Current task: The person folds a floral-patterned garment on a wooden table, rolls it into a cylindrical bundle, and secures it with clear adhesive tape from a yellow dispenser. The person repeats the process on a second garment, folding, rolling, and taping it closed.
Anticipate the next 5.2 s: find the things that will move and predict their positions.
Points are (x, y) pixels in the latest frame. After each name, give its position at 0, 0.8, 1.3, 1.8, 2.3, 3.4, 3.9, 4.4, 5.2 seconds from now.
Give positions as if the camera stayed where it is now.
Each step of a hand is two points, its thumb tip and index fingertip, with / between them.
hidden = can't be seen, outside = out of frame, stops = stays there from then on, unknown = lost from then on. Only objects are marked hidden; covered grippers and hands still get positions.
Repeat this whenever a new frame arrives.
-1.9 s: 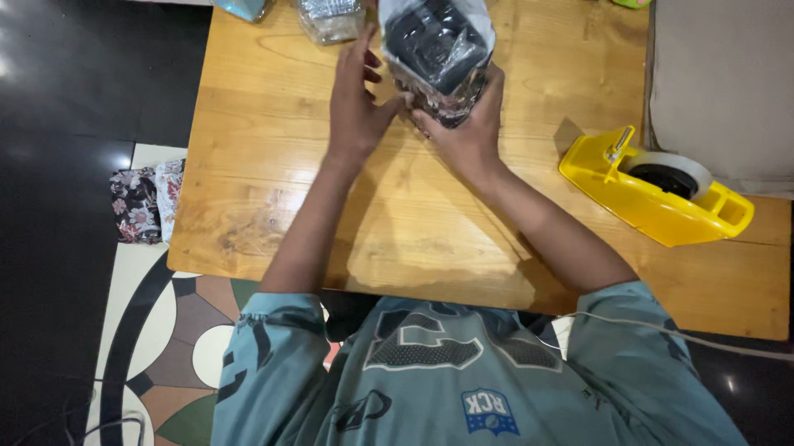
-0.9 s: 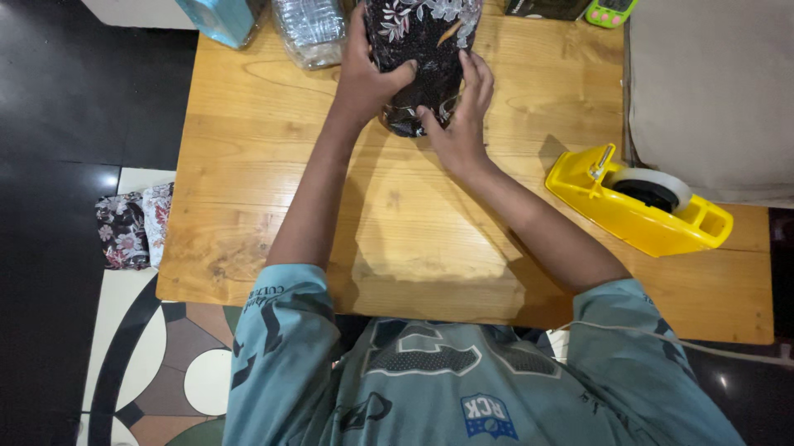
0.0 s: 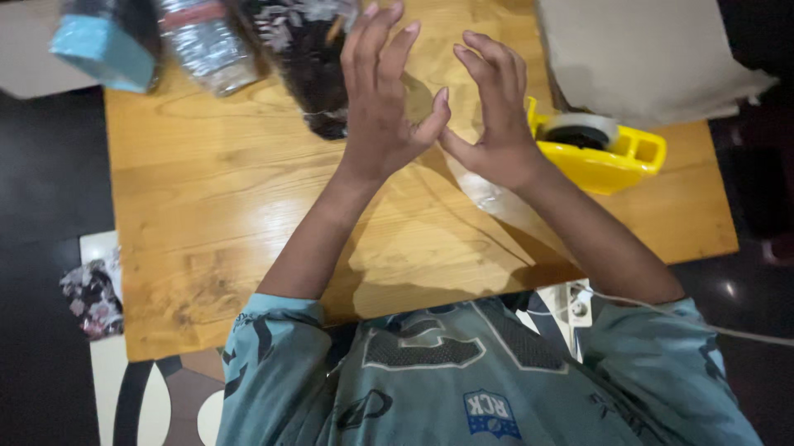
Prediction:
left hand: (443, 88)/(410, 28) (557, 139)/(576, 106) (519, 156)/(545, 117) (518, 121)/(529, 115) (537, 110)/(543, 113) (531, 120)/(521, 110) (525, 114)/(513, 109) (526, 120)/(506, 109) (519, 112)/(505, 103)
right hand: (440, 122)/(458, 50) (592, 163)/(602, 122) (586, 173)/(597, 133) (536, 162)/(550, 116) (537, 151)/(552, 119) (546, 141)/(559, 119) (549, 138)/(558, 120) (543, 142)/(552, 126) (542, 142)/(552, 131)

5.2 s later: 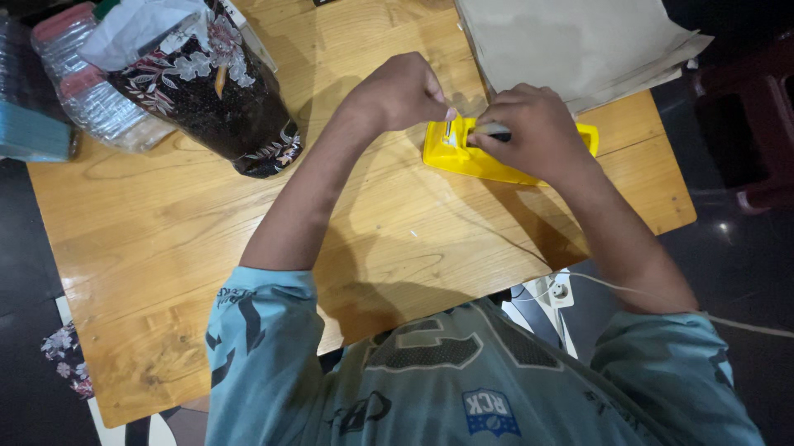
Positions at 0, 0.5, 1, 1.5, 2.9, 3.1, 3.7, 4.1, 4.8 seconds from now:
strip of clear tape: (464, 118) (450, 117) (434, 115) (432, 121) (408, 117) (410, 116) (408, 112) (407, 109) (415, 120)
left hand: (448, 117)/(434, 108) (432, 116)/(411, 112) (415, 114)/(395, 109) (413, 120)/(395, 117) (379, 111)/(369, 109) (380, 111)/(373, 107) (371, 105)/(361, 102) (373, 104)/(355, 111) (386, 124)/(374, 130)
right hand: (476, 143)/(484, 130) (473, 148)/(483, 135) (469, 147)/(478, 132) (461, 141)/(468, 127) (467, 143)/(470, 123) (468, 132)/(468, 122) (453, 121)/(463, 115) (441, 120)/(454, 105) (448, 122)/(453, 105)

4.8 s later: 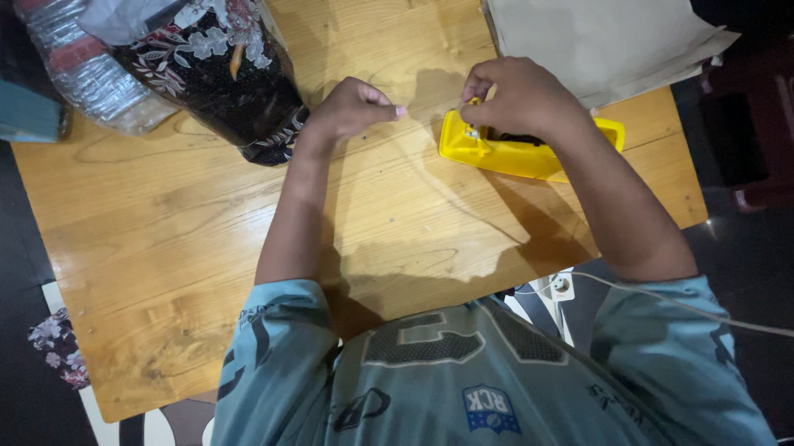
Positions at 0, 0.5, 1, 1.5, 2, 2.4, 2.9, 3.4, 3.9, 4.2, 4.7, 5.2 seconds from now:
strip of clear tape: (432, 111) (414, 117) (350, 184) (310, 192) (295, 179) (297, 163) (299, 158) (302, 168) (322, 174) (365, 158) (457, 129) (503, 110)
left hand: (400, 114)/(387, 120) (389, 127)/(375, 133) (337, 188)/(337, 183) (294, 209)/(286, 196) (270, 195)/(266, 192) (283, 187)/(279, 180) (281, 183)/(281, 180) (278, 195)/(275, 192) (297, 193)/(299, 188) (335, 168)/(342, 158) (434, 131)/(431, 128) (479, 108)/(460, 122)
right hand: (468, 115)/(473, 99) (440, 105)/(452, 84) (362, 209)/(347, 187) (332, 182)/(327, 176) (323, 164)/(316, 155) (330, 154)/(310, 141) (328, 153)/(315, 139) (333, 154)/(326, 143) (353, 166)/(353, 148) (393, 155)/(396, 148) (482, 131)/(492, 121) (530, 114)/(537, 110)

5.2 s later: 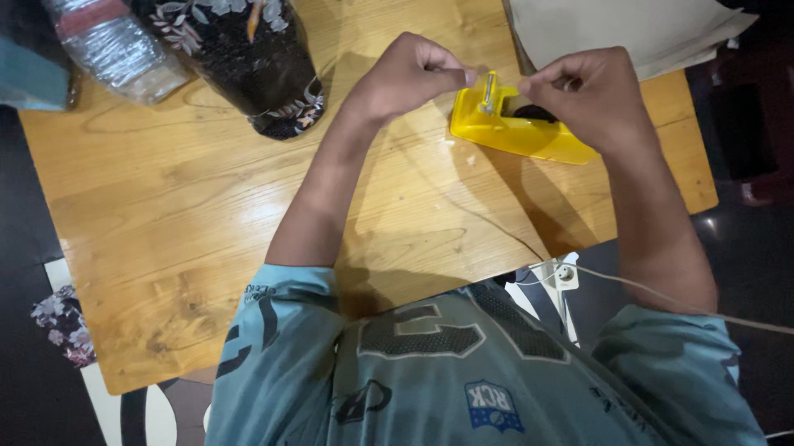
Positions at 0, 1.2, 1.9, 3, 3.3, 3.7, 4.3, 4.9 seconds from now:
strip of clear tape: (496, 82) (474, 99) (477, 105) (503, 72) (495, 35) (469, 54) (415, 87) (316, 149)
left hand: (471, 80)/(451, 95) (458, 94)/(444, 109) (462, 99)/(451, 112) (423, 108)/(427, 95) (416, 85)/(416, 43) (420, 67)/(400, 1) (405, 93)/(375, 34) (279, 152)/(261, 120)
right hand: (524, 86)/(531, 82) (494, 105)/(510, 104) (493, 109)/(508, 103) (515, 76)/(529, 77) (516, 42)/(521, 40) (478, 52)/(480, 60) (438, 76)/(430, 76) (351, 143)/(354, 133)

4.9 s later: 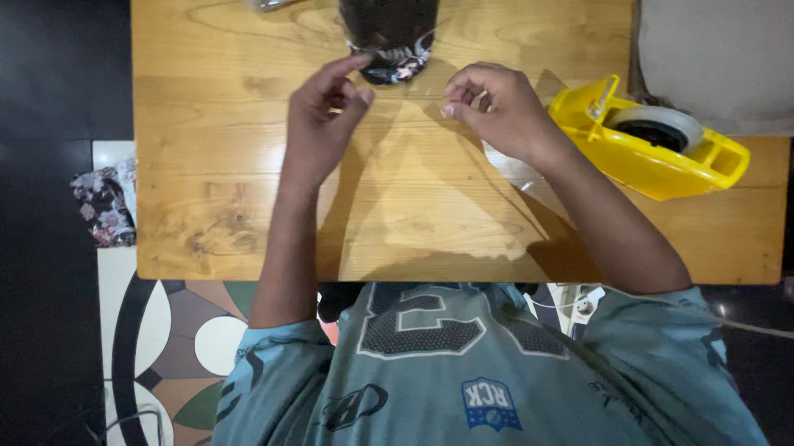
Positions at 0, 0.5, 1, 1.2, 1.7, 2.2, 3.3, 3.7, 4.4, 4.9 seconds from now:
black floral wrapped bundle: (390, 31) (390, 31) (390, 31) (390, 31) (390, 31) (394, 0) (390, 23) (395, 54) (394, 43) (398, 46)
strip of clear tape: (409, 104) (422, 99) (425, 117) (424, 118) hidden hidden hidden hidden hidden hidden
left hand: (372, 95)/(368, 55) (394, 106)/(387, 63) (399, 116)/(394, 64) (395, 116)/(393, 64) (350, 77)/(312, 29) (402, 63)/outside (399, 69)/outside (394, 45)/(405, 38) (393, 36)/(400, 31) (401, 45)/(387, 51)
right hand: (445, 110)/(451, 100) (454, 107)/(451, 104) (450, 126)/(470, 118) (448, 127)/(469, 111) (423, 66)/outside (413, 60)/outside (412, 82)/outside (425, 148)/(423, 50) (425, 131)/(430, 46) (426, 127)/(412, 77)

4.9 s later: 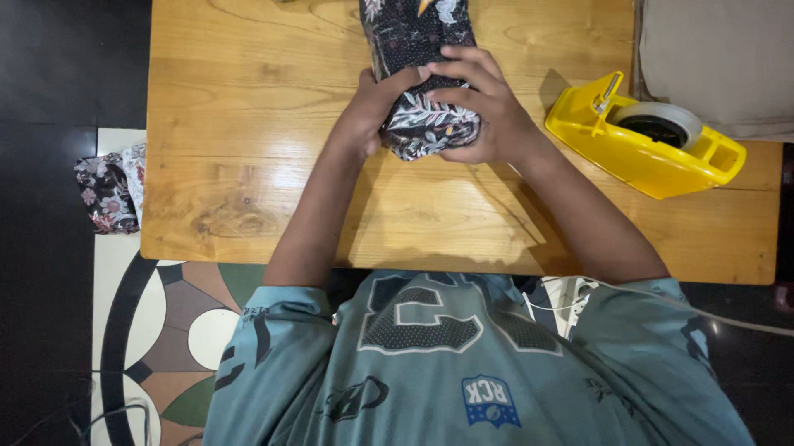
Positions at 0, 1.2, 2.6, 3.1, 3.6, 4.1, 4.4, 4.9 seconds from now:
black floral wrapped bundle: (422, 72) (405, 60) (389, 61) (384, 64) (382, 65) (383, 63) (380, 64) (373, 64)
left hand: (421, 68)/(403, 70) (401, 133)/(401, 114) (371, 117)/(377, 122) (370, 129)/(377, 130) (368, 135)/(377, 140) (369, 133)/(372, 140) (367, 135)/(371, 137) (361, 132)/(365, 129)
right hand: (439, 149)/(431, 101) (406, 108)/(407, 55) (376, 119)/(379, 88) (368, 115)/(376, 86) (366, 121)/(374, 93) (366, 123)/(373, 96) (377, 156)/(364, 95) (379, 120)/(344, 127)

